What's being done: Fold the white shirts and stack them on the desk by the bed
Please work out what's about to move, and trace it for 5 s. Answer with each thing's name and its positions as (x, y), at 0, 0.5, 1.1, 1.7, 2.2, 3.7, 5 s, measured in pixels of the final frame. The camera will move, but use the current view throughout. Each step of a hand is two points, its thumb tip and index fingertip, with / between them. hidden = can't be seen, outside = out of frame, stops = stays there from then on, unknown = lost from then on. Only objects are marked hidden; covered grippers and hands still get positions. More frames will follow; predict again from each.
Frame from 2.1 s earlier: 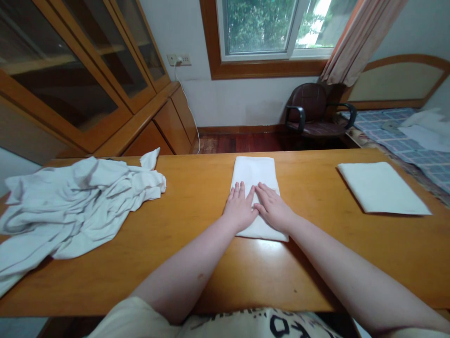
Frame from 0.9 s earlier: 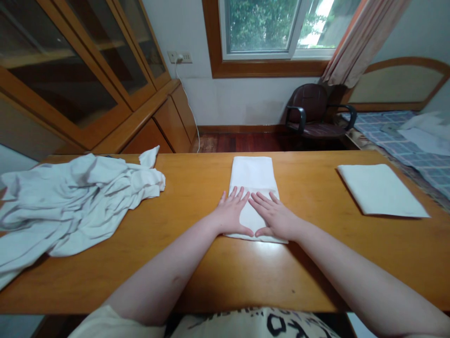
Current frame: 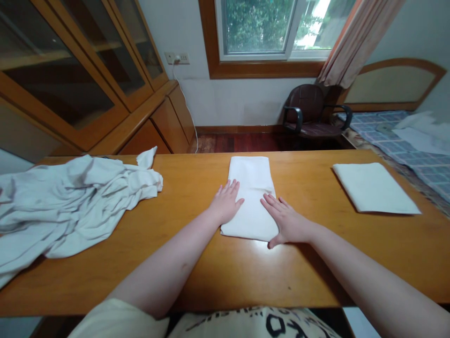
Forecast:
left hand: (243, 199)/(239, 183) (241, 199)/(236, 183) (221, 215)/(221, 210) (222, 224)/(222, 228) (222, 231)/(220, 238) (227, 203)/(237, 195) (228, 197)/(232, 193)
right hand: (268, 247)/(262, 201) (249, 209)/(252, 187) (259, 200)/(259, 184) (259, 199)/(259, 184) unknown

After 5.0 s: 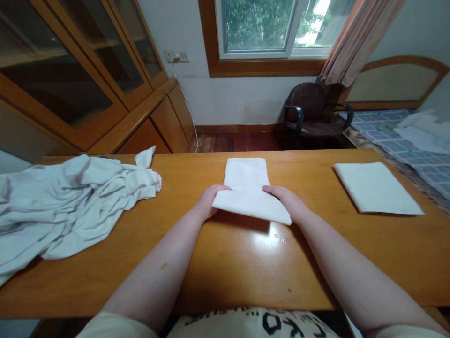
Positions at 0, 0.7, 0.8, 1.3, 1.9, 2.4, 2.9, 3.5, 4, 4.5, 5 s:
folded white shirt: (250, 192) (251, 186) (251, 183) (250, 179) (250, 187) (250, 186) (248, 188) stops
left hand: (227, 197)/(232, 193) (231, 195)/(231, 194) (231, 194)/(230, 194) (231, 192)/(228, 185) (228, 192)/(225, 184) (243, 202)/(244, 186) (248, 200)/(247, 188) (251, 187)/(249, 172) (249, 185)/(233, 170) (248, 185)/(233, 171) (249, 189)/(235, 172)
right hand: (270, 199)/(261, 189) (269, 194)/(266, 194) (268, 191)/(268, 194) (268, 190)/(270, 188) (271, 190)/(274, 183) (271, 188)/(277, 177) (261, 196)/(259, 182) (260, 197)/(265, 181) (265, 193)/(267, 179) (250, 177)/(248, 168) (257, 181)/(262, 171)

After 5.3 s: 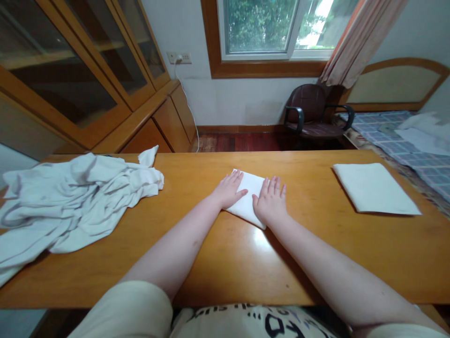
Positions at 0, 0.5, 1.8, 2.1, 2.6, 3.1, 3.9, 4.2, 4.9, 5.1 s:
folded white shirt: (249, 197) (249, 199) (245, 200) (246, 201) (246, 201) (246, 201) (246, 201) (247, 200) (240, 210) (243, 213)
left hand: (247, 191)/(243, 174) (246, 185)/(245, 168) (241, 195)/(230, 183) (248, 187)/(246, 176) (232, 188)/(229, 177) (232, 189)/(230, 179) (240, 220)/(236, 201) (226, 200)/(222, 188) (220, 197)/(236, 196) (221, 197)/(239, 198)
right hand: (254, 195)/(265, 179) (247, 205)/(259, 195) (249, 196)/(253, 181) (251, 195)/(253, 181) (248, 196)/(248, 184) (249, 193)/(248, 179) (265, 187)/(264, 179) (262, 187)/(260, 185) (253, 195)/(252, 183) (256, 197)/(247, 198)

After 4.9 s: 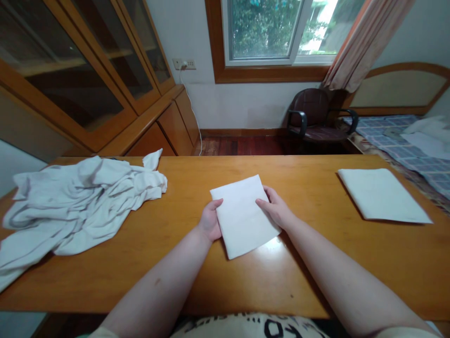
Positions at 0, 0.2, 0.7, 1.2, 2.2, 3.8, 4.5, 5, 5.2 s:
folded white shirt: (244, 215) (248, 219) (249, 214) (239, 195) hidden (391, 190) stops
left hand: (223, 201)/(240, 200) (224, 201)/(242, 203) (232, 200)/(237, 197) (219, 192)/(227, 188) (230, 197)/(236, 194) stops
right hand: (257, 200)/(256, 188) (260, 203)/(250, 203) (263, 195)/(252, 198) (258, 202)/(250, 195) unknown

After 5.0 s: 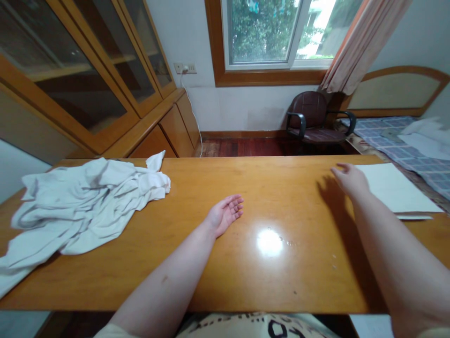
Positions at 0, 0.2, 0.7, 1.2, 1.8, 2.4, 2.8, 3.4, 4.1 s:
white long-sleeved collared shirt: (90, 194) (90, 194) (90, 194) (99, 190) (117, 182) (129, 194) (116, 192) (111, 193) (153, 212)
left hand: (232, 199)/(238, 197) (232, 199)/(237, 197) (135, 190)/(132, 186) unknown
right hand: (329, 169)/(334, 168) (282, 179)/(280, 185) (269, 185)/(271, 193) stops

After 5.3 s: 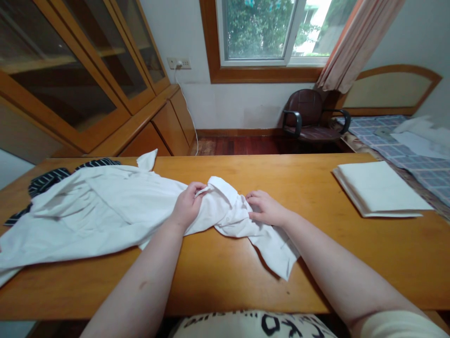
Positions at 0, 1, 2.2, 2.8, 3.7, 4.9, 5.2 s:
white long-sleeved collared shirt: (146, 213) (154, 211) (206, 213) (213, 197) (221, 195) (220, 196) (223, 198)
left hand: (202, 193)/(204, 189) (211, 200)/(212, 190) (217, 229)/(225, 210) (174, 185)/(178, 181) (200, 202)/(207, 195) (172, 187)/(179, 179) (191, 193)/(199, 181)
right hand: (246, 216)/(245, 209) (263, 193)/(257, 184) unknown

